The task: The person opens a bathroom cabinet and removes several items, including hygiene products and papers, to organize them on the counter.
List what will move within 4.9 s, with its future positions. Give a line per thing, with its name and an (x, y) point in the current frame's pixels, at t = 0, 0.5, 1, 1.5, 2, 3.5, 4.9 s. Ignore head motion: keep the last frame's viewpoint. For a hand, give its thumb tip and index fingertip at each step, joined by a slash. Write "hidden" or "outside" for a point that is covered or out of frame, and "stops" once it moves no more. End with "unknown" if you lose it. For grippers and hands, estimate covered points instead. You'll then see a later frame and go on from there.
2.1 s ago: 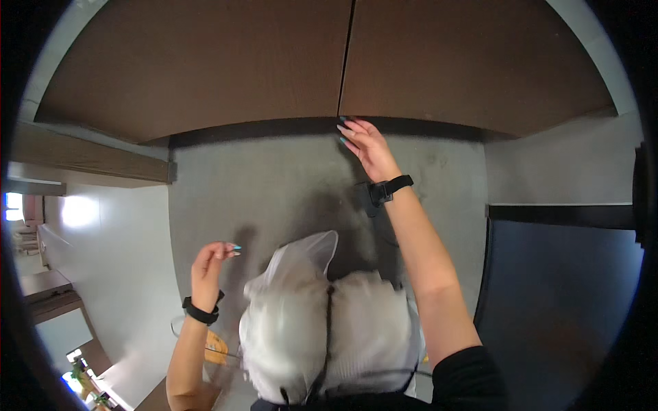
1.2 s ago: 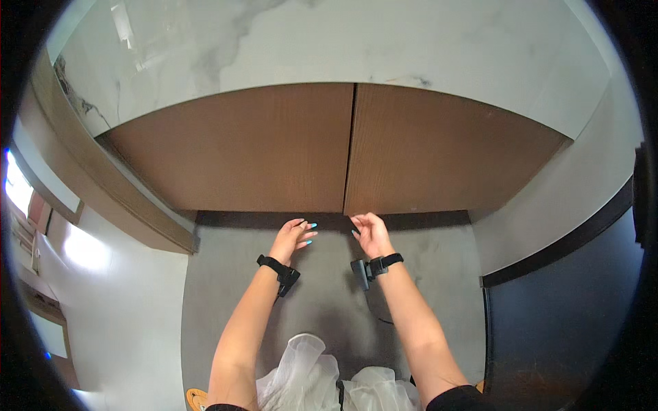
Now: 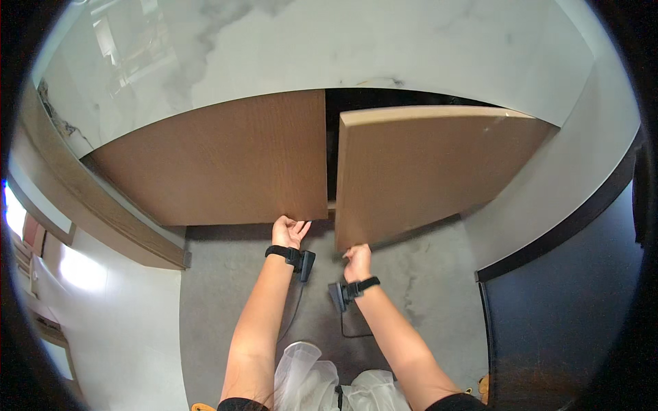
brown wooden cabinet door: (427, 170) (483, 244) (526, 275) (547, 266) (551, 258) (554, 245) (554, 245)
brown wooden cabinet door: (226, 164) (222, 166) (173, 257) (129, 298) (117, 287) (102, 277) (102, 277)
left hand: (290, 218)/(290, 219) (290, 229)/(289, 227) (254, 304)/(260, 304) (197, 364)/(205, 359) (165, 369)/(171, 363) (238, 348)/(243, 336) (231, 302)/(228, 292)
right hand: (349, 251)/(356, 247) (393, 300)/(388, 304) (452, 341)/(446, 346) (494, 343)/(487, 348) (517, 339)/(508, 339) (479, 328)/(472, 330) (340, 346)/(339, 338)

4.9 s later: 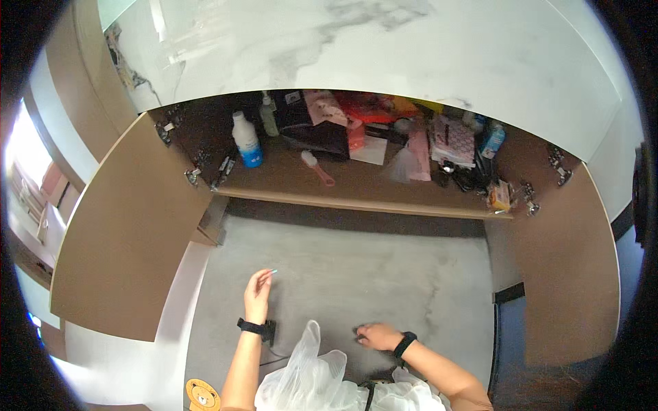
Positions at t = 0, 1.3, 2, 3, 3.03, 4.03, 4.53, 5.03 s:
pink and black bag: (315, 123) (315, 123) (309, 157) (236, 270) stops
left hand: (269, 281)/(268, 271) (272, 322)/(225, 310) (272, 323)/(224, 309) (253, 307)/(232, 295) (262, 309)/(239, 294) (220, 367)/(199, 361) (228, 362)/(215, 357) (236, 371)/(228, 371)
right hand: (361, 342)/(361, 335) (329, 192)/(358, 163) (347, 223)/(351, 222) (384, 332)/(384, 314) (391, 331)/(392, 313) (359, 387)/(359, 383) (355, 391)/(358, 389) (309, 338)/(313, 336)

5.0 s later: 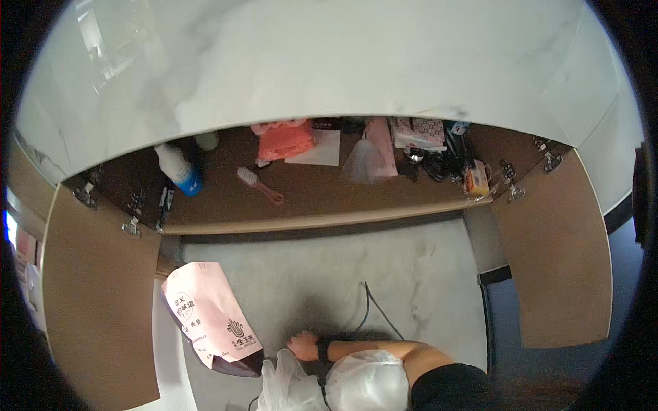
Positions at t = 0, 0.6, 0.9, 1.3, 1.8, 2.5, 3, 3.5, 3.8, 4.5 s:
white mesh foaming net: (362, 162) (358, 152) (330, 181) (300, 247) (325, 287) stops
small pink brush: (260, 186) (260, 186) (251, 185) (271, 201) (325, 268) (310, 283) (308, 284) (305, 286) stops
long pink packet with yellow end: (381, 144) (381, 144) (381, 144) (381, 144) (381, 144) (374, 145) (343, 225) (354, 251) (345, 250) (342, 253)
left hand: (241, 401)/(234, 401) (299, 213)/(278, 192) (303, 211)/(272, 186) (277, 238)/(276, 221) (306, 301)/(315, 289) (301, 306)/(300, 295) (332, 266)/(340, 260) (302, 281)/(305, 280) (275, 260)/(276, 266) (266, 259)/(274, 261)
right hand: (299, 351)/(302, 348) (345, 176)/(350, 159) (336, 216)/(332, 202) (317, 278)/(310, 261) (360, 199)/(362, 185) (376, 196)/(372, 186) (368, 270)/(364, 266) (376, 242)/(372, 238) (382, 244)/(378, 240) (398, 242)/(395, 239)

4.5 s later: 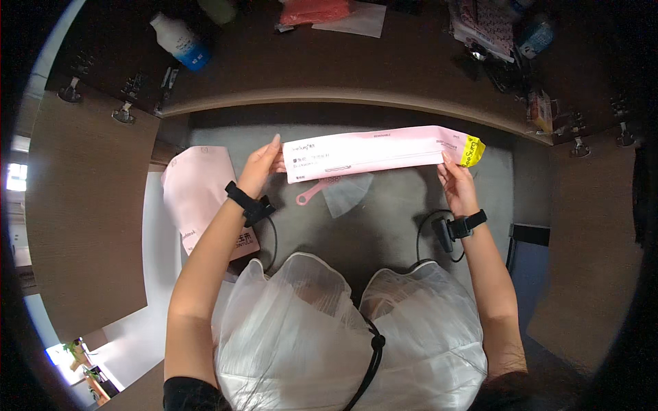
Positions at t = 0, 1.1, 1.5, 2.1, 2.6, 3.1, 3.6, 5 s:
long pink packet with yellow end: (380, 151) (373, 152) (375, 156) (375, 156) (371, 159) (382, 209) stops
black square plastic holder: (501, 76) (501, 76) (501, 76) (501, 76) (501, 76) (499, 62) (476, 79) (328, 143)
right hand: (449, 157)/(446, 152) (459, 160)/(451, 154) (453, 163)/(447, 157) (453, 163)/(450, 163) (512, 123)/(507, 127) (485, 71)/(501, 68) (468, 106)/(479, 96) (434, 87)/(449, 65)

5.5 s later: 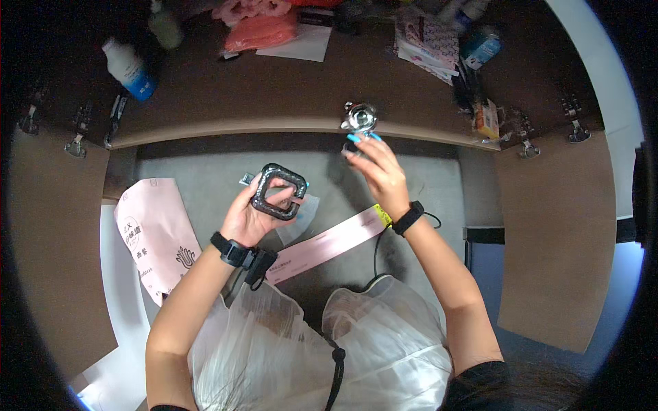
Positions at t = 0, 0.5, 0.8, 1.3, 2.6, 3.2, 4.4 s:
black square plastic holder: (279, 191) (282, 193) (275, 191) (269, 190) (287, 206) stops
chrome suction cup holder: (359, 122) (300, 181) (292, 195) (294, 200) (315, 195) (314, 195) (325, 206)
left hand: (252, 176)/(281, 181) (260, 179)/(290, 178) (269, 187)/(290, 183) (272, 190)/(286, 184) (309, 226)/(310, 212) (312, 236)/(302, 208) (308, 232)/(301, 214)
right hand: (363, 166)/(352, 154) (318, 232)/(304, 225) (317, 241)/(302, 230) (308, 241)/(313, 182) (315, 208)/(321, 175) (320, 205)/(322, 177) (347, 190)/(324, 186)

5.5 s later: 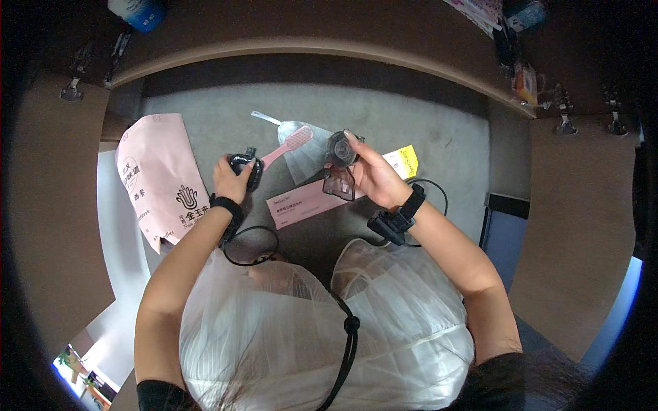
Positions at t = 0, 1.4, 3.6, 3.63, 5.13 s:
chrome suction cup holder: (341, 157) (329, 185) (324, 182) stops
left hand: (249, 163)/(226, 157) (325, 180)/(318, 186) (316, 180)/(308, 172) (316, 181)/(307, 173) (315, 183)/(312, 191)
right hand: (355, 137)/(336, 142) (333, 153)/(312, 162) (326, 156)/(312, 161) (325, 156)/(312, 163) (335, 153)/(315, 152)

